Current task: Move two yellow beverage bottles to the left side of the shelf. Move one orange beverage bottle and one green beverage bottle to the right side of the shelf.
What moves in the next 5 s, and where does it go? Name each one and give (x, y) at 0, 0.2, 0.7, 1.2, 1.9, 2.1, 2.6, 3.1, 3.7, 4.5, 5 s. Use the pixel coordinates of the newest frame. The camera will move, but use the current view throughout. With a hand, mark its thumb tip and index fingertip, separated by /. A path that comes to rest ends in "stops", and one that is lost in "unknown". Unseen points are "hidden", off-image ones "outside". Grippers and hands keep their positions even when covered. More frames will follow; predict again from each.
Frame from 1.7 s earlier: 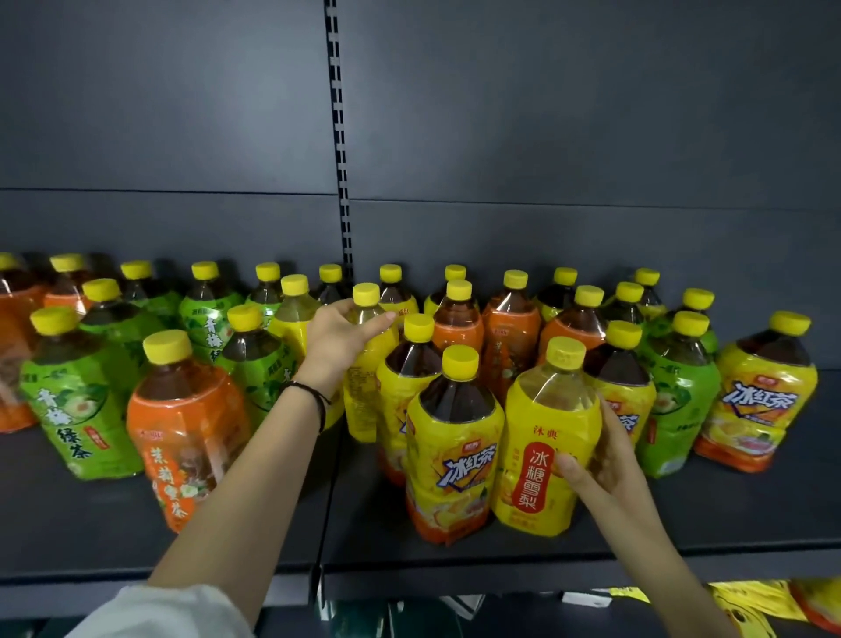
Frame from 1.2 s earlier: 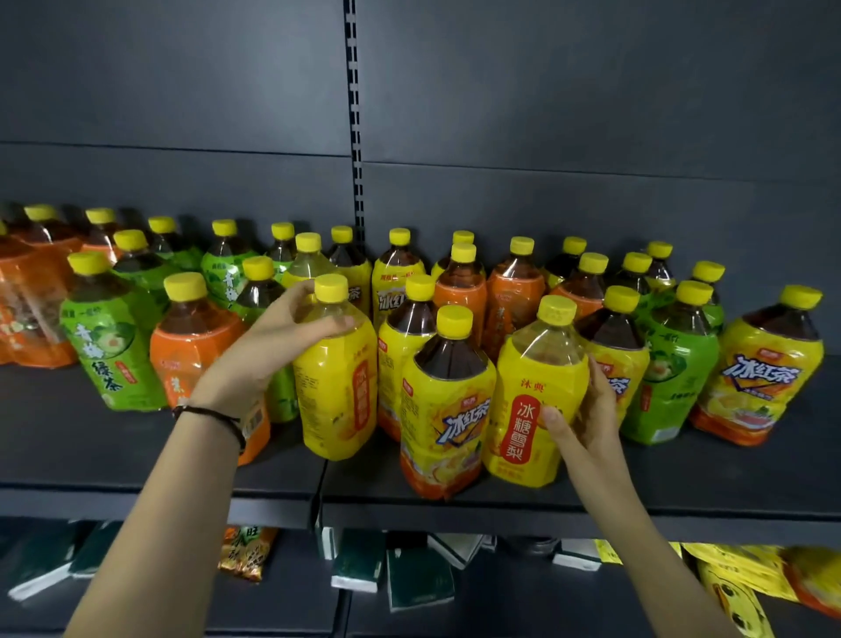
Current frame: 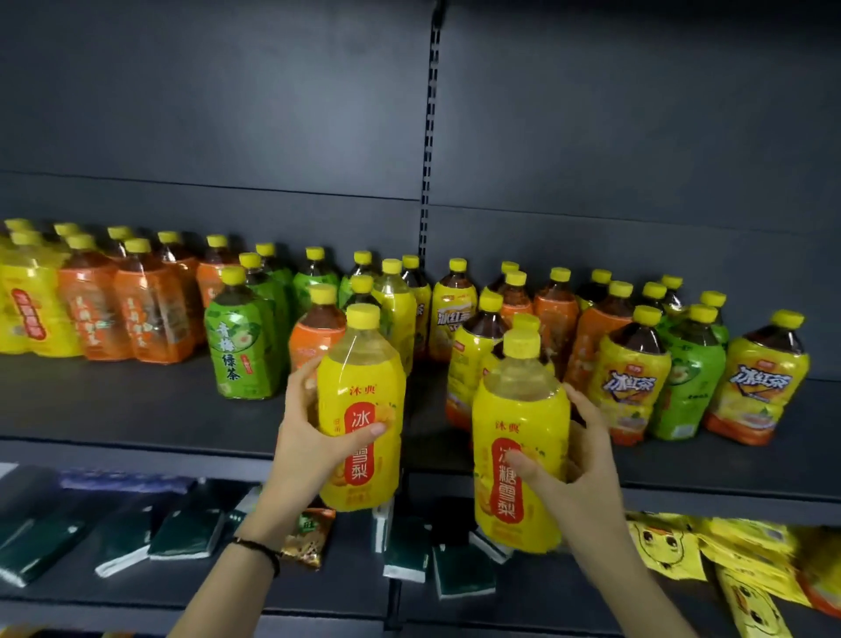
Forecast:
yellow pear drink bottle: (360, 414) (223, 425) outside outside outside outside outside outside stops
yellow pear drink bottle: (519, 445) (375, 442) (61, 424) (20, 351) outside outside stops
orange tea bottle: (317, 335) (317, 335) (317, 335) (317, 335) (317, 335) (317, 335) (317, 335) (317, 335) (317, 335) (308, 365) (183, 362)
green tea bottle: (361, 328) (361, 328) (361, 328) (361, 328) (361, 328) (361, 328) (361, 328) (361, 328) (361, 328) (361, 328) (338, 349)
left hand: (388, 434)/(333, 357) (219, 456)/(174, 361) outside outside outside outside outside outside (159, 408)/(181, 368) (292, 383)/(305, 353) (171, 382)/(179, 357)
right hand: (507, 457)/(561, 386) (340, 454)/(413, 377) outside/(76, 352) outside/(27, 303) outside outside outside (46, 394)/(86, 368) (256, 441)/(297, 404) (351, 366)/(365, 347) (310, 353)/(371, 326)

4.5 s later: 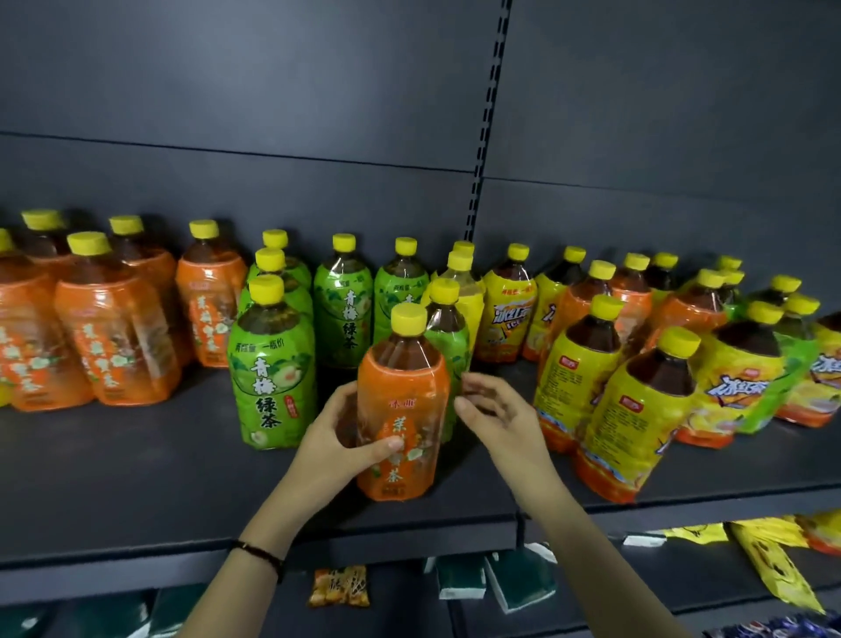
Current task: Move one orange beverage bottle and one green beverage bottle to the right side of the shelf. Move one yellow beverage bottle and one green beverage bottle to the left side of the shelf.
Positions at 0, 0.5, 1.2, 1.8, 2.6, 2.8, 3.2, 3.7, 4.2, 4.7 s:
orange tea bottle: (401, 408) (238, 434) (177, 369) (201, 325) (195, 325) stops
green tea bottle: (447, 349) (408, 370) (361, 351) (352, 329) stops
yellow pear drink bottle: (459, 296) (459, 296) (459, 296) (459, 296) (459, 296) (459, 296) (446, 336) (389, 411) (131, 449) outside
green tea bottle: (273, 367) (273, 367) (273, 367) (273, 367) (273, 367) (273, 367) (275, 366) (279, 368) (249, 372) (233, 368)
left hand: (406, 446)/(380, 386) (246, 481)/(216, 420) (180, 397)/(131, 366) (196, 345)/(120, 336) (186, 346)/(92, 328) (211, 339)/(171, 327) (280, 369)/(240, 334) (280, 375)/(243, 347) (165, 529)/(140, 433) outside
right hand: (453, 402)/(461, 373) (383, 384)/(441, 338) (336, 370)/(393, 324) (340, 349)/(378, 315) (418, 348)/(440, 335) (438, 336)/(494, 310) (436, 343)/(468, 314) (381, 434)/(419, 372) (117, 479)/(195, 409) (224, 386)/(254, 365)

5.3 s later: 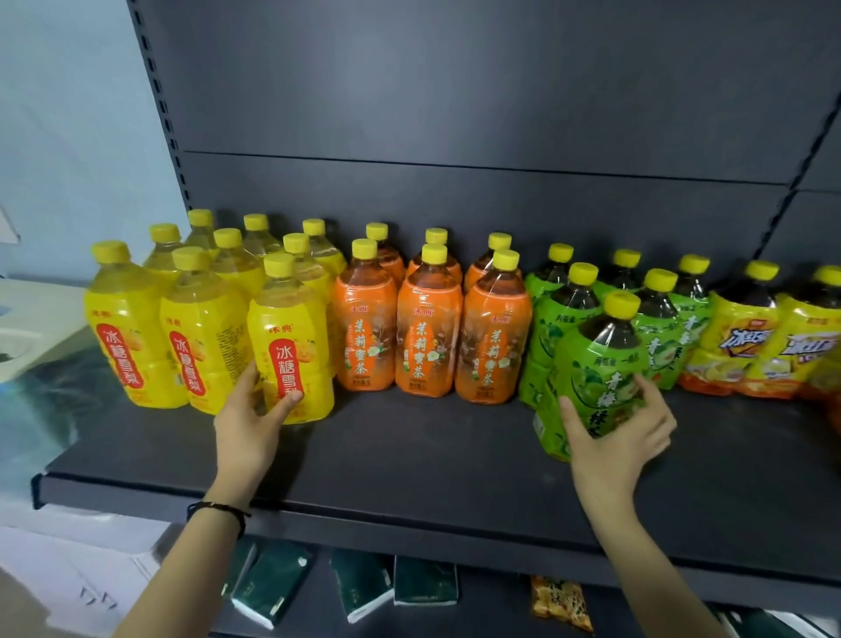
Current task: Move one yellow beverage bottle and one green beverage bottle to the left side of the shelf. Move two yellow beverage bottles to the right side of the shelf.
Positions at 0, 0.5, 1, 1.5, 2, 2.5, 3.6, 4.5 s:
yellow pear drink bottle: (290, 345) (284, 339) (291, 327) (280, 345) stops
yellow-label iced tea bottle: outside outside outside outside outside outside (820, 395) (779, 359)
left hand: (302, 390)/(264, 355) (328, 382)/(244, 350) (321, 375)/(251, 342) (503, 439)/(491, 416) outside/(834, 509) outside outside/(767, 362) (808, 385)/(739, 338)
right hand: (559, 401)/(631, 376) (562, 403)/(643, 375) (574, 399)/(653, 379) (683, 462)/(685, 433) outside outside outside outside

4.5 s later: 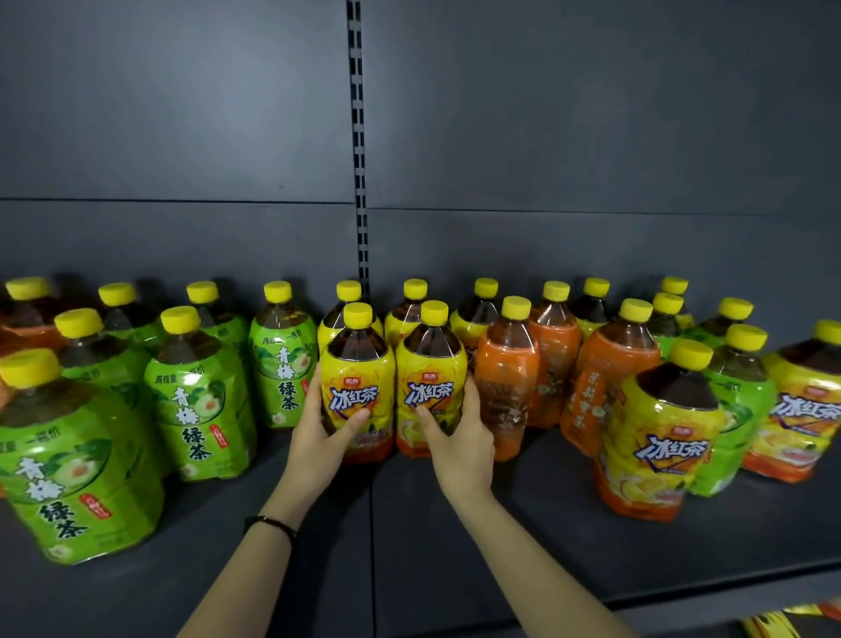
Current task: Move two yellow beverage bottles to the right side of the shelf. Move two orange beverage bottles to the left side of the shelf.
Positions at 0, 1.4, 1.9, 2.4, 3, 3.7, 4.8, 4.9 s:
orange tea bottle: (506, 378) (454, 446) (419, 431) (413, 433) (420, 456) (234, 621) outside outside
orange tea bottle: (552, 353) (552, 353) (544, 359) (531, 380) (529, 429) (380, 541) outside outside
left hand: (370, 411)/(333, 366) (467, 484)/(430, 413) (437, 476)/(399, 409) (431, 477)/(389, 409) (444, 499)/(392, 430) outside/(177, 545) outside outside
right hand: (419, 405)/(465, 369) (479, 473)/(471, 425) (526, 319)/(575, 283) (503, 360)/(550, 280) (513, 453)/(553, 364) (351, 601)/(404, 438) outside outside

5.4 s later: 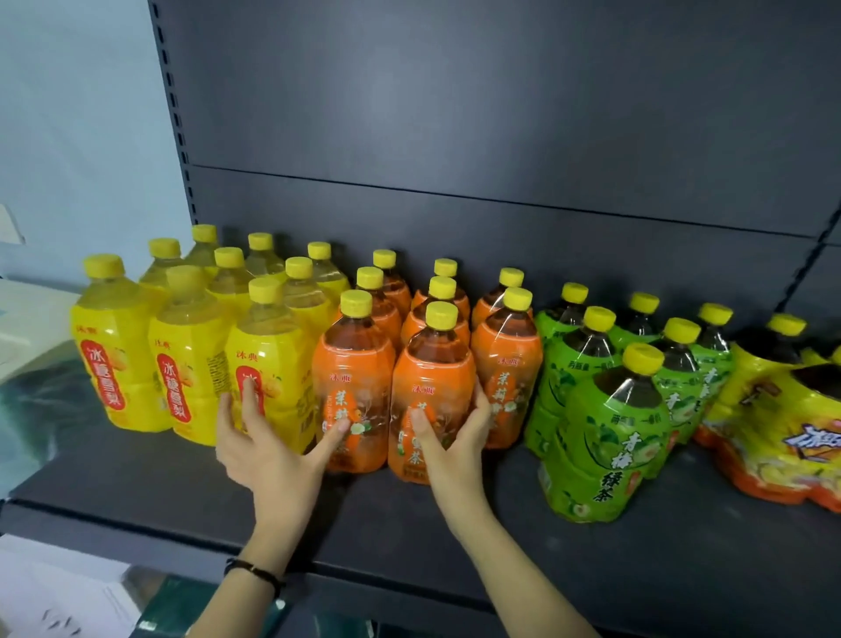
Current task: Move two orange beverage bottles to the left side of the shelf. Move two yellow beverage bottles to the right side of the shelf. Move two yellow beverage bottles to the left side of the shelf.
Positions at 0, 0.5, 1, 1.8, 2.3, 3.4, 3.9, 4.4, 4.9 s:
yellow-label iced tea bottle: outside outside outside outside outside outside outside outside (800, 552)
left hand: (342, 411)/(250, 384) (316, 423)/(256, 385) (402, 490)/(396, 476) outside outside outside outside outside outside/(746, 537)
right hand: (407, 417)/(471, 373) (393, 415)/(459, 374) (510, 502)/(515, 481) outside outside outside outside outside outside

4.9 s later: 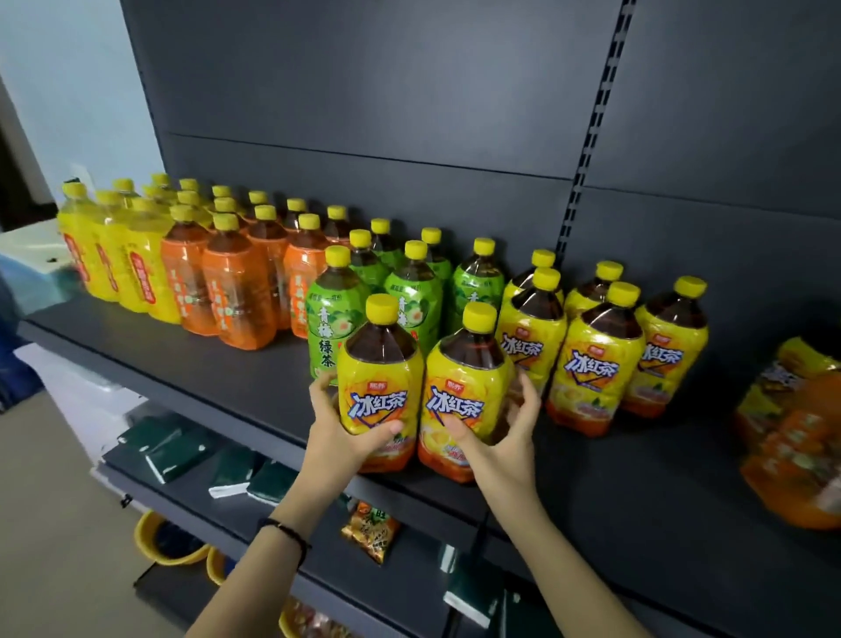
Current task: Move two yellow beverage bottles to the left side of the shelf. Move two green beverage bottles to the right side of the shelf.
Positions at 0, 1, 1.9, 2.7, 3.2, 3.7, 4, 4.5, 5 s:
yellow-label iced tea bottle: (380, 387) (493, 375) (513, 372) (510, 380) stops
yellow-label iced tea bottle: (465, 395) (579, 389) (595, 395) (602, 395) stops
left hand: (402, 430)/(346, 371) (500, 420)/(476, 361) (510, 415)/(490, 374) outside outside outside outside outside outside/(835, 509)
right hand: (441, 419)/(511, 368) (564, 408)/(621, 384) (600, 426)/(626, 410) outside outside outside outside outside outside

